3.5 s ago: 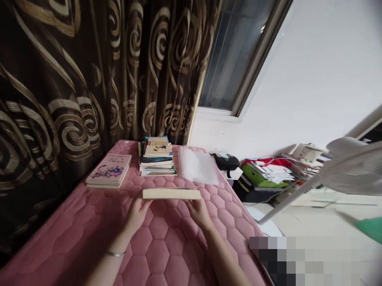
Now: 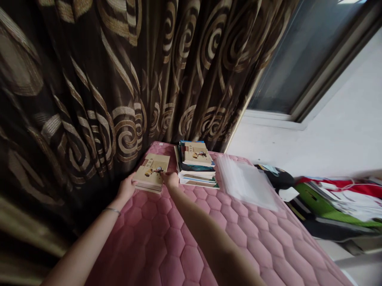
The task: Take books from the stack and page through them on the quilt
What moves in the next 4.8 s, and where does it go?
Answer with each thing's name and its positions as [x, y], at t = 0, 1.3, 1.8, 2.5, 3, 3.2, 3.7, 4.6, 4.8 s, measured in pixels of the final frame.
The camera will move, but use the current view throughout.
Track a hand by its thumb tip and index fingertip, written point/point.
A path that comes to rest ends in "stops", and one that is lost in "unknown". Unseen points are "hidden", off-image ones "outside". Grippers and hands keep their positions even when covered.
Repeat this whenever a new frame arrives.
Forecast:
clear plastic book cover: hidden hidden hidden hidden [242, 178] [244, 179] [253, 194] [208, 235] [208, 236]
left hand: [135, 182]/[135, 173] [196, 225]/[195, 212] [198, 226]/[198, 213] [197, 225]/[197, 213] [197, 225]/[197, 214] [198, 225]/[197, 214] [188, 206]/[192, 207] [176, 209]/[172, 200] [172, 208]/[169, 200]
right hand: [161, 173]/[162, 178] [213, 177]/[209, 174] [204, 162]/[199, 157] [246, 191]/[247, 190] [269, 197]/[285, 203] [278, 198]/[281, 199] [240, 213]/[234, 211] [251, 230]/[252, 231] [250, 231]/[252, 236]

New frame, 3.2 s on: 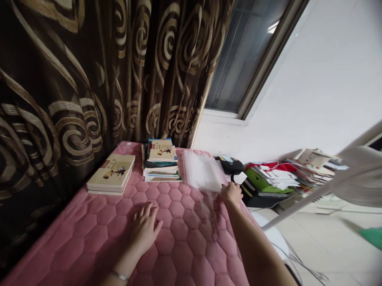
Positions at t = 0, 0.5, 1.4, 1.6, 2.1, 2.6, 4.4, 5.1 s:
cream illustrated book: [161, 150] [161, 150] [161, 150] [161, 150] [161, 150] [161, 150] [162, 162] [193, 209]
clear plastic book cover: [202, 172] [198, 183] [169, 228] [169, 229] [172, 233] [172, 232] [169, 240] [174, 243]
left hand: [157, 220]/[158, 210] [146, 203]/[152, 205] [137, 209]/[134, 201] [134, 209]/[131, 201] [160, 224]/[165, 211] [170, 246]/[174, 223] [172, 249]/[175, 224] [173, 247]/[174, 229]
right hand: [225, 183]/[227, 184] [184, 201]/[181, 201] [203, 215]/[205, 215] [202, 216]/[204, 219] [201, 216]/[204, 221] [200, 217]/[204, 221] [168, 162]/[169, 167] [208, 216]/[203, 215]

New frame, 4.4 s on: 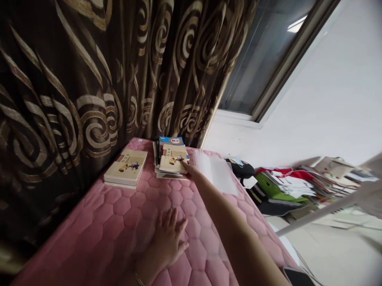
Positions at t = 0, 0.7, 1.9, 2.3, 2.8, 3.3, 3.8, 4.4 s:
cream illustrated book: [174, 159] [209, 208] [208, 220] [208, 221] stops
left hand: [185, 243]/[187, 220] [186, 241]/[186, 225] [191, 259]/[187, 233] [190, 259]/[187, 233] [189, 258]/[188, 233] [191, 260]/[189, 234] [191, 260]/[192, 233] [189, 258]/[188, 239]
right hand: [181, 159]/[181, 164] [224, 214]/[217, 213] [216, 217]/[222, 231] [216, 218]/[223, 233] [215, 221]/[225, 237] stops

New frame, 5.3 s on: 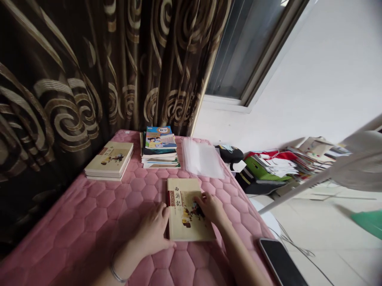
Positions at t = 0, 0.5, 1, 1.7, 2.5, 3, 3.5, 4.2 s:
cream illustrated book: [188, 208] [187, 207] [187, 206] [186, 206] [174, 223] [164, 219] stops
clear plastic book cover: [162, 218] [162, 218] [162, 218] [159, 214] [167, 185] stops
left hand: [172, 247]/[170, 213] [171, 247]/[169, 204] [171, 244]/[170, 205] [151, 212]/[147, 201] [157, 161]/[158, 163] [159, 160]/[162, 159] [132, 209]/[133, 202] [135, 223]/[137, 209]
right hand: [197, 196]/[200, 198] [195, 192]/[199, 202] [195, 192]/[199, 202] [195, 192]/[198, 201] [186, 232]/[186, 238] [184, 236]/[181, 246] [187, 206]/[186, 198] [188, 202]/[189, 201]

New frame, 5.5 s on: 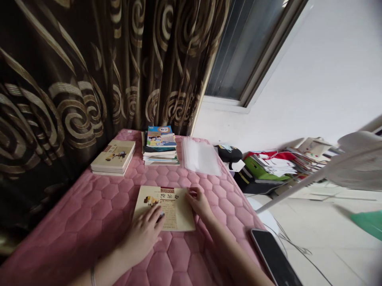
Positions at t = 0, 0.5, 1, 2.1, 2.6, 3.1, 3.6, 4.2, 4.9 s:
clear plastic book cover: [167, 178] [166, 178] [164, 179] [165, 175] [165, 175] [165, 175] [168, 168] [164, 169] [164, 166]
left hand: [156, 233]/[166, 216] [164, 227]/[171, 216] [170, 237]/[176, 224] [160, 225]/[158, 222] [146, 193]/[142, 200] [148, 185]/[145, 187] [154, 175]/[152, 173] [148, 179]/[147, 169] [152, 180]/[150, 173]

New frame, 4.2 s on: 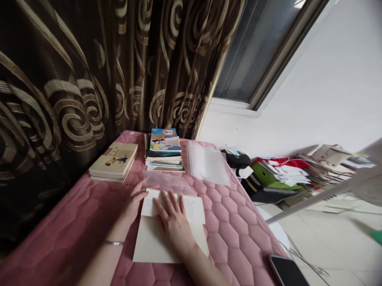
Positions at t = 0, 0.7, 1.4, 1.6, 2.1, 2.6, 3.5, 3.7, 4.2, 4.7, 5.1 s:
clear plastic book cover: [169, 182] [170, 179] [171, 176] [171, 176] [172, 177] [172, 176] stops
left hand: [150, 189]/[149, 177] [154, 191]/[153, 181] [151, 189]/[149, 181] [151, 189]/[150, 180] [152, 189]/[150, 182] [152, 189]/[150, 183] [150, 188]/[150, 184] [152, 188]/[150, 185] [151, 189]/[150, 190] [151, 189]/[149, 196] [151, 189]/[149, 197]
right hand: [161, 214]/[154, 198] [164, 212]/[155, 197] [189, 191]/[192, 188] [189, 192]/[192, 190] [191, 191]/[194, 192] [193, 190]/[197, 194] [195, 196]/[193, 196] [194, 196]/[192, 197] [196, 194]/[195, 201] stops

